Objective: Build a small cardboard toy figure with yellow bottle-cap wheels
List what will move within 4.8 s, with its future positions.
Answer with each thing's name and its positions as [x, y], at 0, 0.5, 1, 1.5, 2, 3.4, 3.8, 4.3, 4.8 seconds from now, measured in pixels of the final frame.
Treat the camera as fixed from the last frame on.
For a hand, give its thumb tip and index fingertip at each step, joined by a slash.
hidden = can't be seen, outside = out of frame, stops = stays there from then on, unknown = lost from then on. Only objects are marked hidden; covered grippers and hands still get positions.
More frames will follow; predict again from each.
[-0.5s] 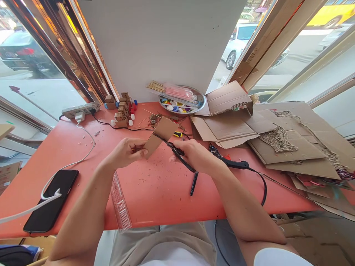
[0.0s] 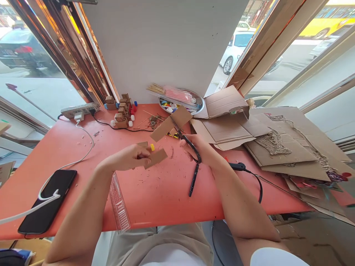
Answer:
black scissors: [186, 140] [175, 152] [174, 156] [178, 152] [176, 152] hidden hidden hidden hidden
white-backed cardboard piece: [172, 123] [159, 136] [157, 139] [160, 138] [162, 138] [165, 147] [164, 149] stops
brown cardboard strip: [156, 158] [156, 175] stops
left hand: [150, 164]/[144, 168] [159, 138]/[155, 140] [158, 143]/[154, 150] [164, 138]/[155, 149] [163, 140]/[152, 152] [168, 144]/[162, 143] [165, 147]/[159, 145] stops
right hand: [170, 140]/[183, 148] [158, 152]/[177, 158] [156, 158]/[176, 161] [161, 153]/[177, 159] [163, 149]/[174, 159] [160, 143]/[167, 144] [163, 146]/[165, 144] stops

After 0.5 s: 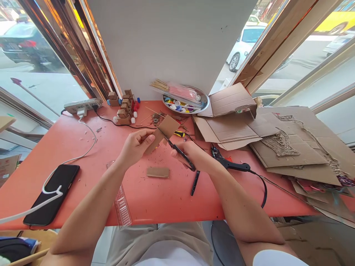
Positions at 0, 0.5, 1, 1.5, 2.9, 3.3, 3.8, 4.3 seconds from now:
white-backed cardboard piece: [162, 133] [160, 137] [164, 135] [165, 136] [168, 145] [167, 147] stops
left hand: [162, 135]/[158, 138] [160, 140]/[156, 148] [167, 136]/[157, 147] [166, 138]/[155, 150] [171, 142]/[165, 141] [168, 145]/[162, 143] stops
right hand: [161, 150]/[180, 157] [158, 156]/[179, 159] [164, 151]/[180, 157] [166, 147]/[176, 157] [163, 140]/[170, 142] [166, 144]/[168, 142] stops

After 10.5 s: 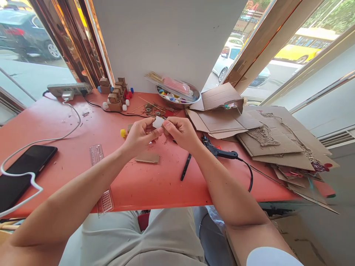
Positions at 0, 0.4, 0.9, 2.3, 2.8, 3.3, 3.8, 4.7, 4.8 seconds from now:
left hand: [174, 133]/[158, 132] [166, 121]/[157, 124] [169, 127]/[157, 127] [163, 127]/[151, 125] [162, 125]/[154, 119] [158, 123]/[151, 119] [165, 122]/[156, 122] [170, 128]/[160, 126] [170, 128]/[160, 127]
right hand: [156, 117]/[168, 134] [154, 120]/[159, 132] [157, 123]/[162, 135] [156, 125]/[154, 135] [153, 123]/[154, 132] [153, 127]/[151, 127] [153, 125]/[152, 126] [150, 128]/[163, 125] [150, 127]/[163, 126]

